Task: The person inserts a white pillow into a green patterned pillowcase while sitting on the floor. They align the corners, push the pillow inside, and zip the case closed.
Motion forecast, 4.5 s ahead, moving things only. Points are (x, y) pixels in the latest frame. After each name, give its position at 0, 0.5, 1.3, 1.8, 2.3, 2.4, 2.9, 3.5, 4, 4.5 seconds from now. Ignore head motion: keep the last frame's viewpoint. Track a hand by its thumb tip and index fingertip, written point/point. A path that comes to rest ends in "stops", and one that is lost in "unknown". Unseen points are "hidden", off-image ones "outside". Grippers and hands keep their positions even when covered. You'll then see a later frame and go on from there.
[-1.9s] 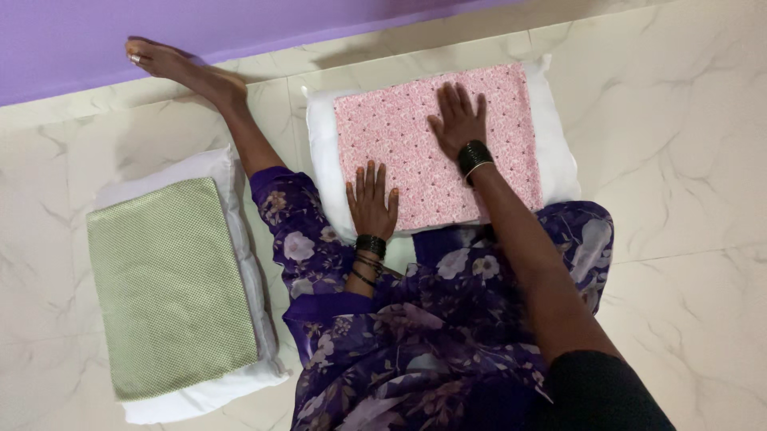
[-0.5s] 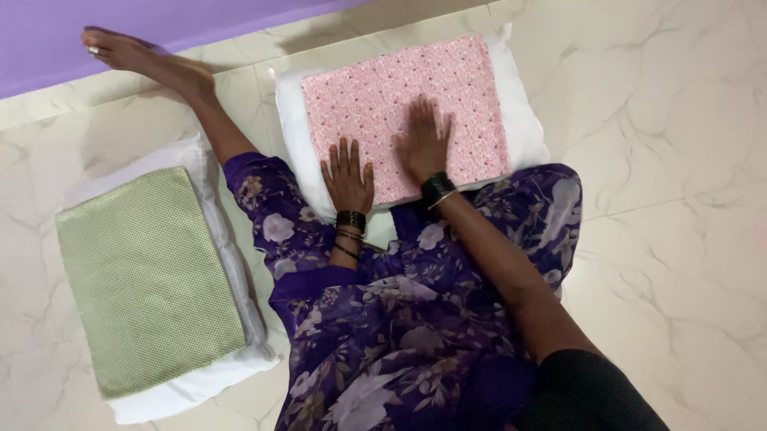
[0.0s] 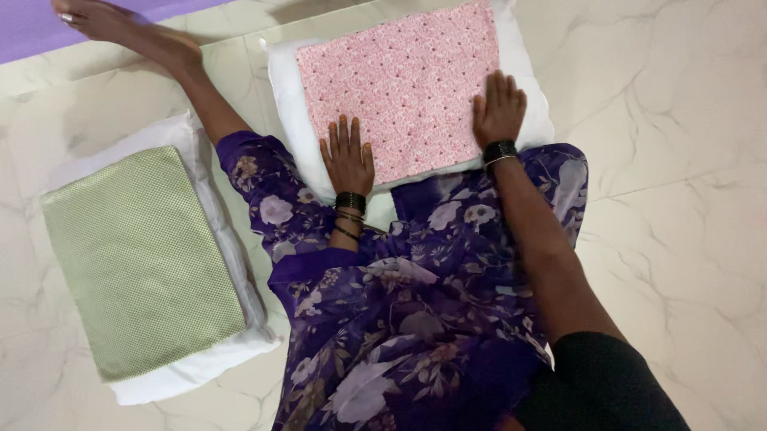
left hand: (367, 144)/(354, 120) (360, 141)/(346, 117) (358, 141)/(340, 119) (362, 141)/(340, 119) (409, 98)/(385, 70) (428, 86)/(406, 55) (423, 88)/(406, 59) (383, 65)/(357, 42) (360, 75)/(333, 54) (358, 82)/(332, 61)
right hand: (469, 99)/(484, 75) (362, 164)/(362, 133) (365, 124)/(369, 91) (457, 50)/(480, 21) (459, 60)/(481, 34) (461, 59)/(483, 31) (418, 75)/(420, 44) (436, 52)/(449, 19) (380, 73)/(382, 40) (404, 51)/(413, 18)

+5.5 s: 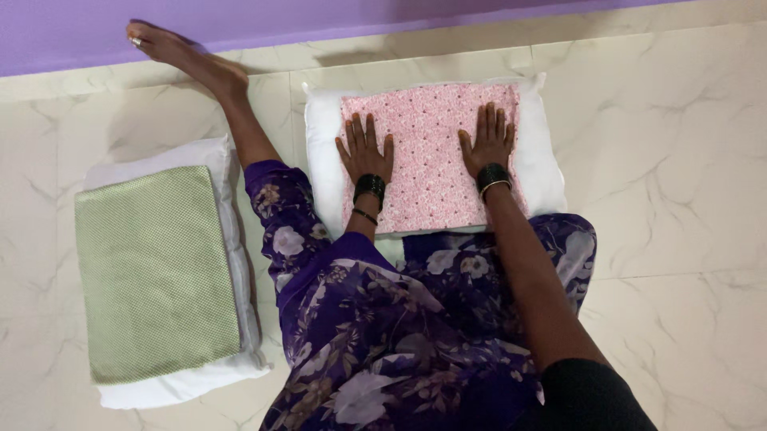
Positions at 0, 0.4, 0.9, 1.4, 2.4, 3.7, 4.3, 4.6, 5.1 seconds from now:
white pillow: (434, 158) (434, 158) (434, 158) (434, 158) (469, 148) (682, 303) stops
pink floral pillowcase: (431, 157) (431, 157) (431, 157) (431, 157) (464, 148) (700, 293) stops
white pillow: (169, 274) (169, 274) (169, 274) (169, 274) (169, 274) (169, 274) (155, 284) (237, 190) (435, 156)
green patterned pillowcase: (157, 274) (157, 274) (157, 274) (157, 274) (157, 274) (157, 274) (127, 276) (188, 198) (444, 151)
left hand: (144, 35)/(129, 18) (166, 32)/(107, 17) (268, 67)/(223, 49) (386, 174)/(364, 150) (353, 160)/(328, 144) (250, 279)/(195, 271) (142, 299)/(133, 290) (203, 251)/(197, 237) outside
right hand: (462, 132)/(485, 106) (460, 132)/(483, 106) (437, 164)/(450, 137) (491, 163)/(508, 141) (577, 152)/(577, 144) unknown

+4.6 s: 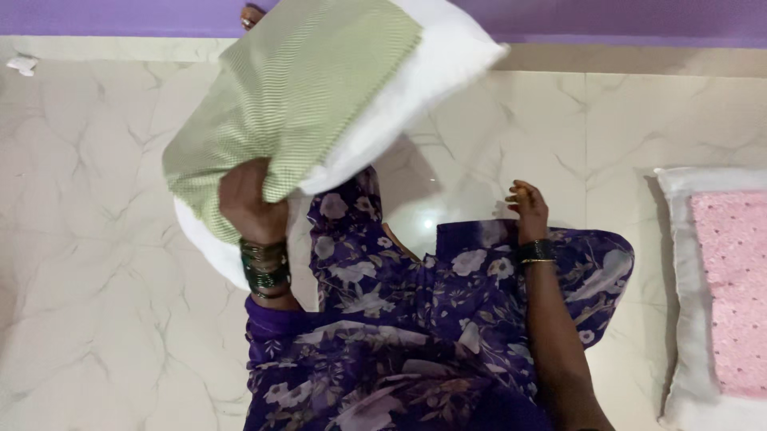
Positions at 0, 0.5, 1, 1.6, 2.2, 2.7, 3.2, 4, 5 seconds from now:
white pillow: (324, 114) (485, 151) (479, 148) hidden hidden hidden hidden hidden (477, 146)
green patterned pillowcase: (288, 108) (494, 147) (486, 143) hidden hidden hidden hidden hidden (488, 141)
left hand: (270, 179)/(269, 163) outside/(571, 425) outside outside (474, 430)/outside (441, 423)/outside outside (441, 182)/(446, 188) (393, 167)/(386, 152)
right hand: (525, 192)/(522, 184) (580, 199)/(566, 193) (573, 197)/(560, 191) unknown

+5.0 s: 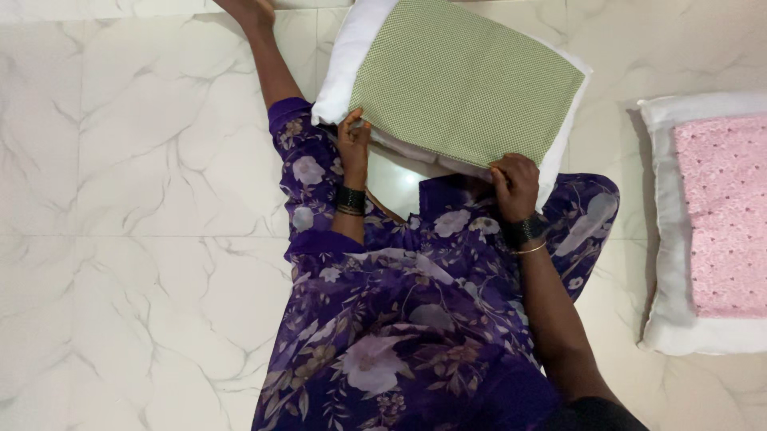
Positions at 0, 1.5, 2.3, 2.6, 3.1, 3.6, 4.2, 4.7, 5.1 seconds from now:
green patterned pillowcase: (465, 86) (469, 81) (468, 87) (470, 91) (467, 91) (478, 92) (470, 163) (458, 177) (291, 133)
left hand: (368, 125)/(359, 110) (401, 138)/(401, 132) (389, 128)/(391, 121) (384, 100)/(387, 93) (453, 146)/(435, 139) (445, 136)/(451, 120) (509, 245)/(534, 211) (392, 186)/(391, 153) (248, 146)/(194, 115)
right hand: (492, 171)/(495, 167) (509, 166)/(507, 163) (541, 154)/(540, 146) (574, 116)/(569, 110) (581, 100)/(578, 91) (529, 166)/(525, 157) (512, 194)/(520, 149) (544, 138)/(566, 121) (535, 152)/(561, 118)

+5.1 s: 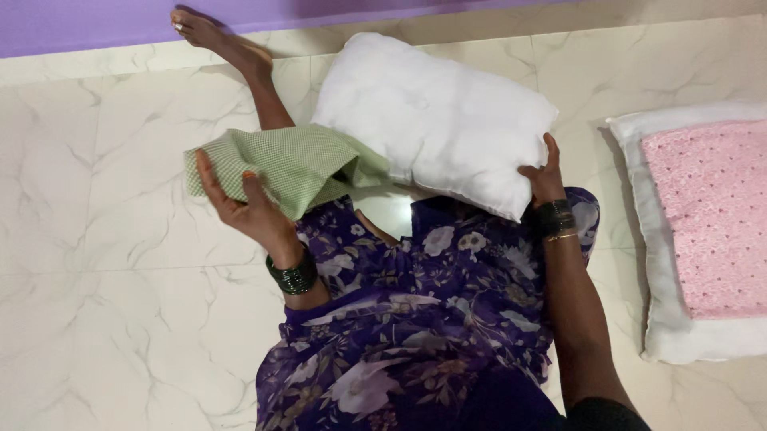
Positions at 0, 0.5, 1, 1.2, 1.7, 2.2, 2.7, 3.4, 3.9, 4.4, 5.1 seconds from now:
white pillow: (436, 125) (555, 250) (542, 242) (533, 237) (527, 241) stops
green patterned pillowcase: (288, 165) (319, 161) (327, 174) (318, 170) (436, 103) (449, 97) (447, 103) (437, 111) (409, 111) (347, 11) (411, 90)
left hand: (249, 179)/(200, 155) (321, 139)/(307, 108) (378, 162)/(373, 132) (329, 144)/(306, 110) (504, 177)/(541, 144) (452, 146)/(453, 136) (413, 143)/(415, 133) (352, 138)/(358, 126) (318, 103)/(321, 100) (255, 40)/(251, 18) (375, 162)/(377, 143)
right hand: (522, 170)/(545, 138) (658, 309)/(655, 270) (496, 91)/(504, 75) (482, 120)/(492, 107) (542, 91)/(537, 87) (486, 127)/(487, 103) (516, 114)/(519, 114) (508, 124)/(507, 118) (504, 77)/(513, 90) outside (501, 95)/(507, 81)

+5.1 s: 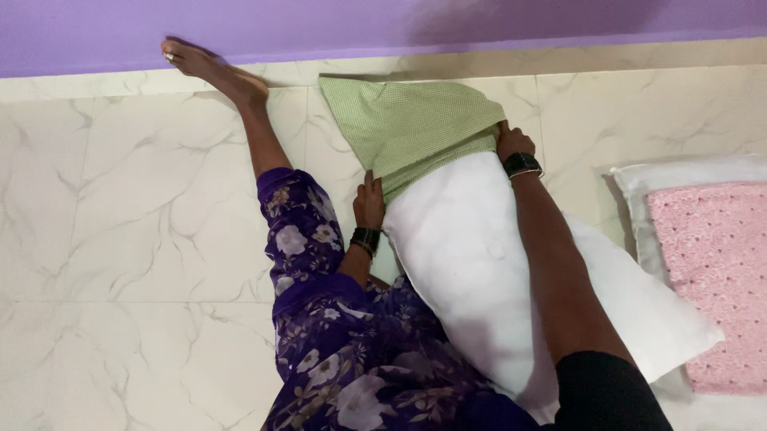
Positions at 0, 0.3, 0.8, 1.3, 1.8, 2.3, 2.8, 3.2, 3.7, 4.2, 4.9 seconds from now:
white pillow: (530, 285) (530, 285) (509, 290) (492, 303) (509, 286) (533, 291) (535, 292) (542, 291) (542, 292) (536, 290) (526, 279)
green patterned pillowcase: (410, 126) (416, 128) (418, 139) (422, 135) (412, 139) (426, 149) (421, 154) (417, 155) (415, 157) (406, 169) (400, 164)
left hand: (372, 195)/(375, 177) (337, 155)/(326, 137) (179, 60)/(159, 47) (213, 57)/(169, 47) (207, 55)/(164, 47) (400, 218)/(406, 207) (396, 228)/(399, 207) (400, 229)/(402, 208) (407, 231)/(415, 205) (423, 240)/(411, 209) (444, 167)/(451, 151)
right hand: (498, 133)/(503, 119) (477, 146)/(501, 131) (503, 200)/(501, 149) (456, 212)/(436, 184) (470, 176)/(467, 163) (517, 148)/(518, 142) (435, 213)/(446, 194) (429, 230)/(436, 223) (427, 199)/(436, 198) (450, 178)/(458, 182) (502, 177)/(511, 158)

